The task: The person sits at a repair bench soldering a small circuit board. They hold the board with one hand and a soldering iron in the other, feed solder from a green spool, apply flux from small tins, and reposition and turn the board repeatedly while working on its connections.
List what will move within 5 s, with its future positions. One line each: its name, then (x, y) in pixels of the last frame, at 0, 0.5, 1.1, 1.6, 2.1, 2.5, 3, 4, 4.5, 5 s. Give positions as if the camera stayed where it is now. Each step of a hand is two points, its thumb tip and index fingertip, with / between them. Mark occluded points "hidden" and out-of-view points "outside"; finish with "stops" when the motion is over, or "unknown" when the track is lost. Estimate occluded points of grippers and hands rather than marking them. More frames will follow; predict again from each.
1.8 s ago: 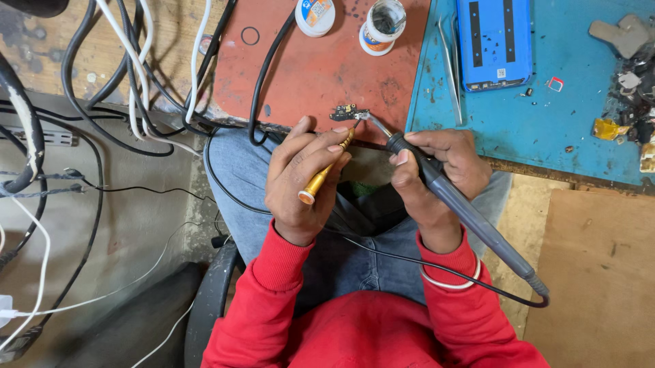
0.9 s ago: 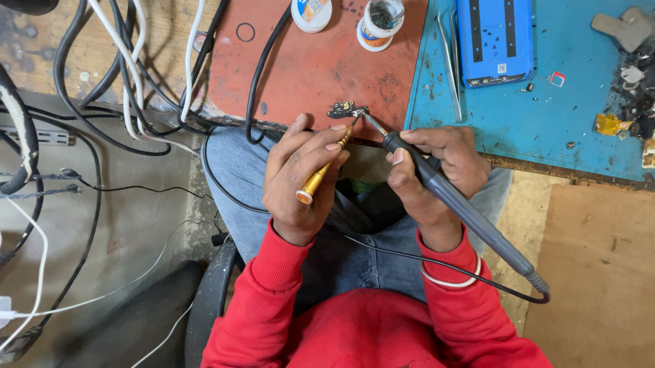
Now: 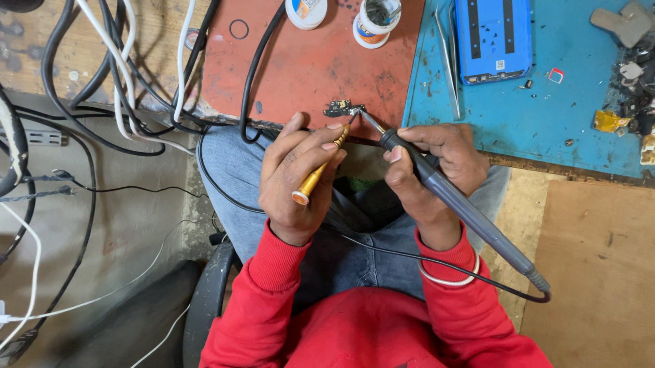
grey soldering iron: (454, 199) (455, 200) (457, 201) (454, 200) (447, 189) (395, 188) (397, 176) (460, 188) (448, 188) (455, 188)
gold precision screwdriver: (321, 165) (321, 165) (323, 165) (319, 162) (280, 150) (275, 107) (274, 144) (296, 138) (302, 137) (305, 138)
left hand: (343, 148)/(330, 145) (343, 148)/(329, 146) (341, 149)/(329, 146) (337, 150)/(324, 147) (303, 141)/(280, 132) (294, 110)/(279, 94) (290, 144)/(271, 131) (317, 129)/(299, 122) (323, 128)/(306, 122) (325, 128)/(308, 122)
right hand: (390, 151)/(410, 131) (390, 153)/(411, 133) (395, 154)/(412, 137) (409, 148)/(423, 133) (421, 138)/(429, 122) (375, 147)/(393, 119) (359, 131)/(399, 114) (379, 134)/(403, 115) (374, 135)/(396, 118) (376, 139)/(400, 120)

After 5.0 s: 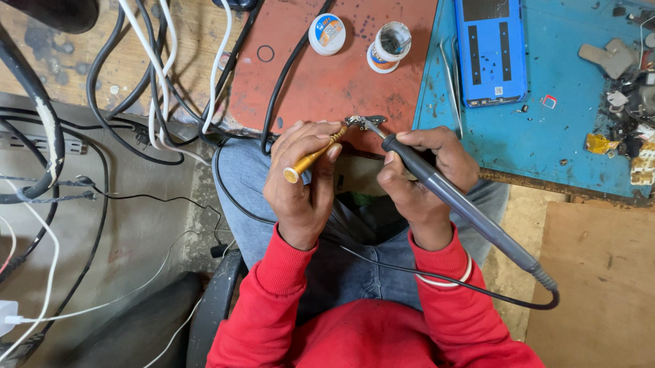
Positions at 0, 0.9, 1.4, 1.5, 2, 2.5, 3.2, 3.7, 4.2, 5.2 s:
grey soldering iron: (457, 201) (467, 202) (467, 199) (465, 198) (459, 206) (462, 202) (463, 203) (460, 201) (474, 201) (520, 226)
gold precision screwdriver: (318, 151) (318, 154) (320, 155) (320, 155) (320, 156) (320, 155) (320, 156) (319, 155) (318, 154) (292, 144)
left hand: (336, 143)/(322, 137) (336, 146)/(321, 139) (339, 146)/(324, 140) (339, 147)/(324, 139) (339, 147)/(324, 139) (340, 148)/(324, 140) (340, 148)/(324, 140) (339, 146)/(324, 140) (337, 145)/(322, 139) (308, 143)/(288, 133)
right hand: (384, 154)/(406, 137) (382, 148)/(404, 133) (385, 143)/(404, 130) (383, 143)/(402, 130) (381, 147)/(399, 135) (378, 149)/(401, 134) (382, 148)/(401, 135) (382, 147)/(399, 134) (400, 145)/(413, 131) (516, 218)/(535, 195)

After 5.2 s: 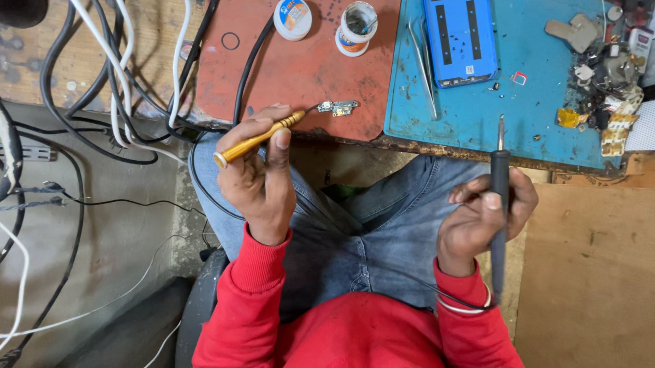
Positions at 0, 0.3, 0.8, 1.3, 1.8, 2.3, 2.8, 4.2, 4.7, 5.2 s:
grey soldering iron: (499, 204) (478, 218) (412, 158) (407, 126) (415, 134) (450, 149) (444, 147) (534, 171) (530, 169) (550, 153)
gold precision screwdriver: (266, 135) (233, 152) (315, 186) (277, 196) (285, 194) (269, 107) hidden outside stops
small circuit board: (338, 107) (338, 107) (338, 107) (350, 117) stops
left hand: (283, 133)/(262, 123) (253, 154)/(252, 135) (327, 187)/(321, 174) (286, 200)/(286, 185) (291, 191)/(288, 173) (275, 118)/(254, 91) (244, 21)/outside unknown
right hand: (495, 198)/(513, 174) (493, 220)/(478, 184) (368, 135)/(397, 135) (368, 112)/(386, 120) (376, 130)/(393, 125) (441, 140)/(448, 106) (434, 135)/(441, 100) (544, 141)/(541, 142) (529, 154)/(528, 148) (545, 138)/(549, 133)

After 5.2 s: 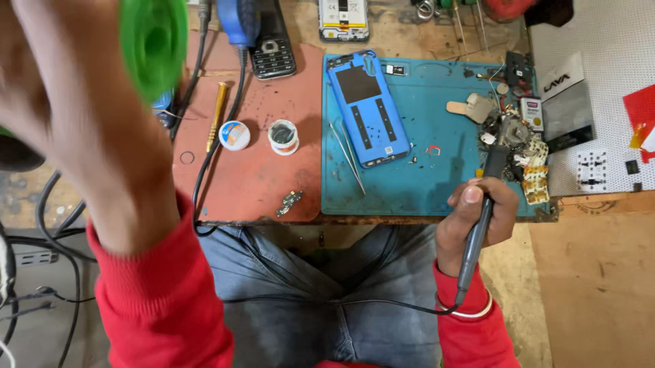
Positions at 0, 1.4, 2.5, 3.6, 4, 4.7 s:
grey soldering iron: (485, 204) (355, 246) (411, 245) (407, 245) (407, 245) (399, 250)
green solder spool: (154, 43) (262, 262) (271, 246) stops
left hand: (60, 8)/outside (300, 251)/(295, 245) (290, 219)/(280, 221) (291, 218)/(280, 218) (292, 219)/(280, 219) (292, 224)/(282, 222)
right hand: (474, 193)/(482, 186) (315, 244)/(338, 241) (344, 222)/(353, 207) (340, 223)/(345, 208) stops

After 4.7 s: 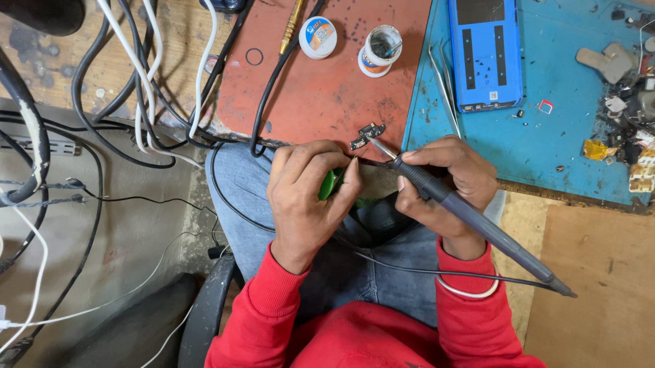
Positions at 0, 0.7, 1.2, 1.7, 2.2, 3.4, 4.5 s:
grey soldering iron: (471, 216) (472, 217) (472, 217) (472, 216) (477, 217) (473, 216) (484, 217)
left hand: (354, 164)/(347, 161) (355, 176)/(349, 171) (355, 176)/(349, 170) (356, 176)/(353, 168) stops
right hand: (403, 176)/(413, 157) (397, 176)/(406, 159) (396, 178)/(405, 157) (398, 178)/(407, 158) (394, 187)/(412, 161) (389, 180)/(404, 156) (402, 182)/(420, 160)

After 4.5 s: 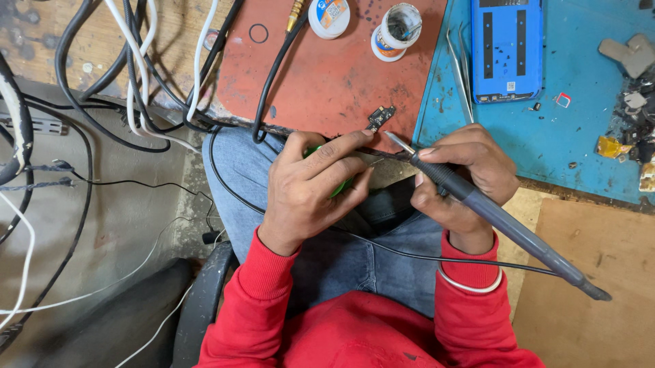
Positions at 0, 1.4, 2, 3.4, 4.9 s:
grey soldering iron: (493, 214) (516, 213) (514, 215) stops
green solder spool: (338, 186) (352, 173) stops
left hand: (364, 171)/(362, 163) (371, 151)/(370, 147) (374, 152)/(373, 144) (378, 152)/(377, 141) (374, 159)/(375, 149)
right hand: (409, 175)/(429, 153) (421, 165)/(435, 149) stops

